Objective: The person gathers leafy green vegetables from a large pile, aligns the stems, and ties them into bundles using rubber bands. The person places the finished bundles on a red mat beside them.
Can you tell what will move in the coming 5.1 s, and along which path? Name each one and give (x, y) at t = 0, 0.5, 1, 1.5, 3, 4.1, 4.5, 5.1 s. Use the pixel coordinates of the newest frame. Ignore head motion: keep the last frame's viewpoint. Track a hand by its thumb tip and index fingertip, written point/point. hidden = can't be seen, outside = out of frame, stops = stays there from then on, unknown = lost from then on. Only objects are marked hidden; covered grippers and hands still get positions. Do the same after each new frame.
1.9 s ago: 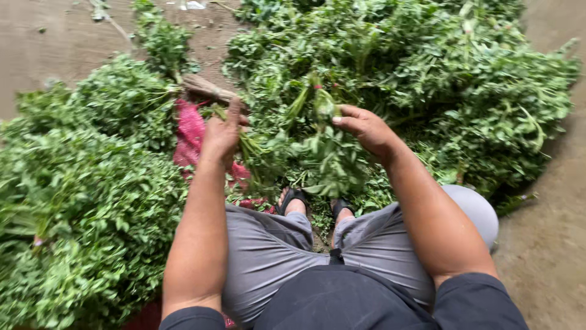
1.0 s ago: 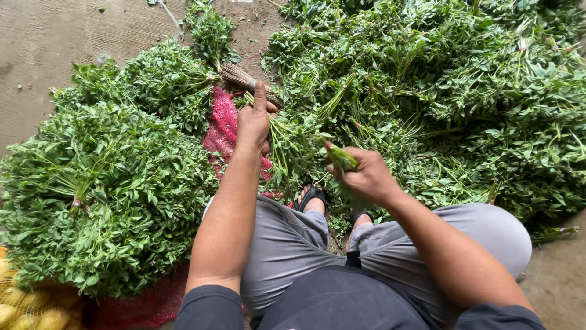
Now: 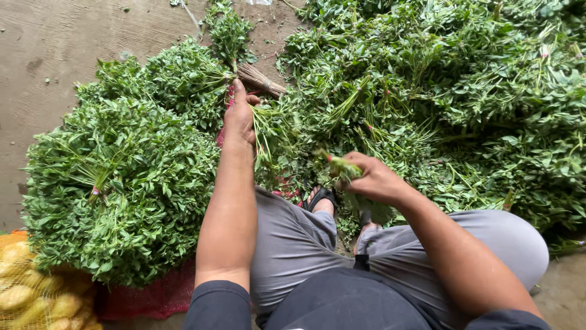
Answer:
leafy green bundle: (270, 130) (290, 138) (254, 116) (239, 113) (317, 169) (319, 158) (322, 163) (317, 170)
leafy bunch with red band: (357, 183) (328, 177) (346, 170) (331, 206) hidden hidden hidden hidden
left hand: (234, 78)/(256, 98) (253, 83)/(271, 106) (204, 77)/(232, 88) (184, 78)/(212, 94) (329, 135)/(328, 130) (306, 114)/(315, 111) (325, 127)/(323, 113) (326, 134)/(323, 123)
right hand: (342, 187)/(339, 180) (316, 179)/(313, 171) (332, 158)/(329, 154) (319, 202)/(315, 199) (330, 150)/(332, 140) (336, 145)/(328, 138) (330, 145)/(325, 139) (327, 159)/(336, 131)

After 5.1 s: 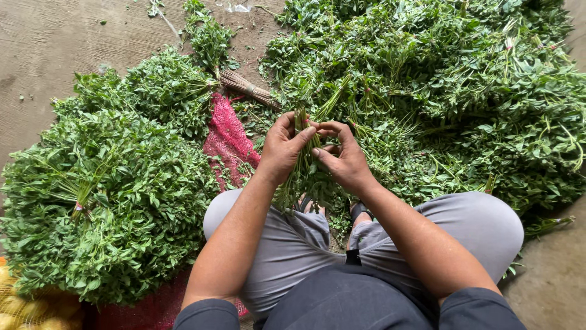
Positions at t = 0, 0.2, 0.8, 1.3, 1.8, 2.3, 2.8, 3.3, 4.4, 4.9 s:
leafy green bundle: (305, 165) (305, 169) (304, 177) (295, 181) (291, 181) (301, 177) (302, 181) (303, 186) (300, 189) (305, 189)
left hand: (311, 129)/(308, 119) (315, 135)/(309, 117) (318, 148)/(320, 126) (324, 159)/(324, 148) (308, 150)/(311, 141) (322, 149)/(318, 132) (319, 152)/(318, 130) (328, 171)/(310, 118) (324, 171)/(294, 119) (325, 170)/(304, 122)
right hand: (314, 154)/(321, 126) (316, 156)/(323, 126) (326, 138)/(325, 129) (353, 125)/(355, 127) (384, 104)/(383, 109) (330, 145)/(332, 147) (347, 135)/(343, 125) (316, 156)/(310, 150) (356, 139)/(357, 131) (321, 167)/(325, 164)

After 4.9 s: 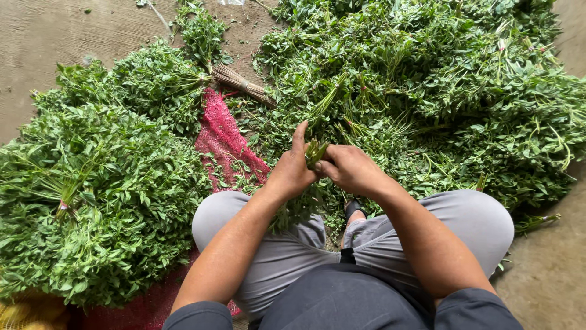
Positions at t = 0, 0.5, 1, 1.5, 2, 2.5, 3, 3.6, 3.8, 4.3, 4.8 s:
leafy green bundle: (302, 188) (305, 194) (301, 197) (296, 186) (298, 184) (297, 182) (288, 162) (285, 158) (254, 168) (279, 152) hidden
left hand: (323, 170)/(301, 120) (326, 182)/(310, 122) (324, 184)/(308, 124) (309, 162)/(312, 159) (314, 171)/(321, 159) (304, 147)/(307, 140) (312, 165)/(319, 155) (312, 163)/(319, 151) (301, 162)/(312, 145) (296, 149)/(298, 140) (199, 92)/(179, 76)
right hand: (319, 166)/(323, 163) (315, 164)/(311, 155) (305, 159)/(309, 160) (340, 147)/(332, 112) (322, 164)/(312, 128) (316, 177)/(316, 174) (358, 142)/(351, 115) (347, 145)/(347, 132) (336, 149)/(342, 121) (306, 173)/(298, 160) (496, 129)/(495, 120)

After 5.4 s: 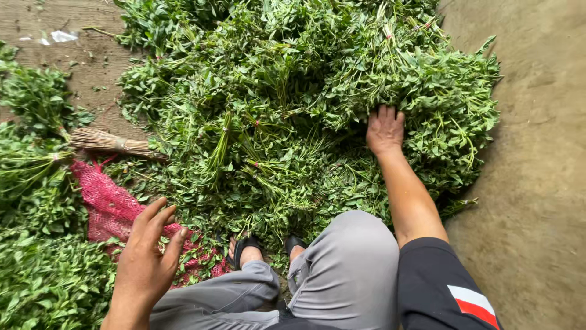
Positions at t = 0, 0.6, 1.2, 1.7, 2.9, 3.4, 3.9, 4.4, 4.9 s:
leafy bunch with pale band: (394, 99) (335, 134) (290, 166) (237, 173) (252, 193) (217, 207) (197, 251) (127, 228) (121, 259)
left hand: (184, 232)/(173, 208) (234, 216)/(230, 186) (250, 230)/(247, 212) (263, 227)/(272, 214) (243, 244)/(250, 237) (213, 250)/(206, 231) (181, 251)/(176, 235) (102, 208)/(99, 200) (87, 229)/(88, 226)
right hand: (370, 121)/(372, 114) (367, 172)/(363, 161) (322, 191)/(322, 177) (264, 243)/(259, 221) (333, 202)/(321, 181) (336, 157)/(320, 146) (217, 248)/(198, 230) (268, 209)/(269, 199) (404, 165)/(402, 152)

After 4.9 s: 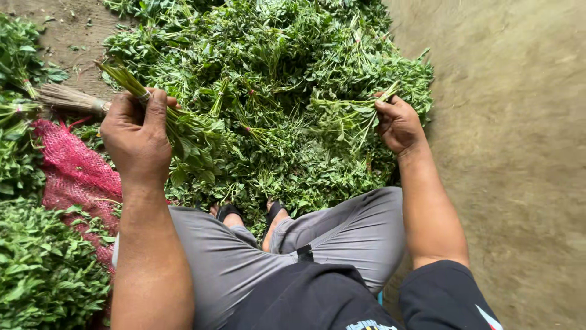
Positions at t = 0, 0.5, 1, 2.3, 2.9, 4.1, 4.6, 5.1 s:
leafy bunch with pale band: (179, 128) (178, 136) (172, 103) (131, 116) (110, 83) (148, 91) (177, 134) (190, 130)
small wilted leafy bunch: (353, 117) (324, 169) (286, 157) (299, 173) (295, 176) stops
small long-stemmed leafy bunch: (215, 112) (215, 112) (215, 112) (215, 112) (212, 114) (294, 157) (300, 159) (246, 175)
left hand: (160, 93)/(158, 92) (153, 95)/(153, 94) (151, 72)/(151, 70) (80, 86)/(83, 85) (59, 65)/(60, 58) (102, 62)/(107, 61) (160, 75)/(160, 76) (180, 78)/(180, 80)
right hand: (379, 101)/(376, 94) (313, 157)/(311, 142) (259, 137)/(259, 128) (313, 151)/(310, 147) (210, 87)/(213, 82) (296, 107)/(290, 113) (298, 108)/(290, 113) (238, 143)/(243, 134)

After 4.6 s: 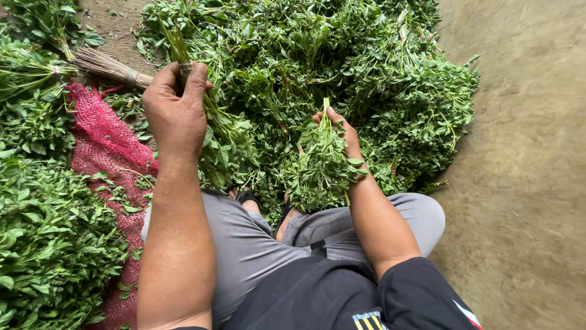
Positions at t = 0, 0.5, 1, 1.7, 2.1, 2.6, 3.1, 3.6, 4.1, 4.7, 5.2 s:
leafy bunch with pale band: (211, 128) (225, 127) (238, 106) (206, 115) (213, 121) (235, 107) (254, 79) (277, 115) (261, 137) (286, 152) (280, 152)
small long-stemmed leafy bunch: (325, 160) (268, 169) (266, 167) (264, 165) (264, 165) (264, 165) (264, 165) (264, 165) (264, 165) hidden hidden
small leafy bunch with red band: hidden (299, 138) (302, 131) (332, 105) (278, 148) (267, 67) (267, 67) hidden hidden hidden hidden
leafy bunch with pink band: (405, 60) (405, 60) (405, 60) (405, 60) (405, 60) (408, 47) (401, 67) (440, 124) (370, 149) (314, 159) (302, 157)
left hand: (202, 66)/(201, 67) (222, 72)/(221, 73) (226, 52)/(225, 49) (191, 63)/(192, 58) (186, 66)/(190, 64) (214, 68)/(214, 63) (239, 42)/(238, 37) (273, 58)/(272, 57) (270, 83)/(266, 83) (299, 106)/(311, 96) (281, 92)/(288, 80)
right hand: (331, 109)/(321, 113) (265, 138)/(271, 129) (278, 121)/(285, 110) (351, 133)/(345, 138) (305, 143)/(300, 142) (391, 41)/(396, 35) (415, 53)/(418, 53) (469, 102)/(460, 102) (399, 115)/(396, 114) (309, 108)/(303, 102) (276, 76)/(288, 102)

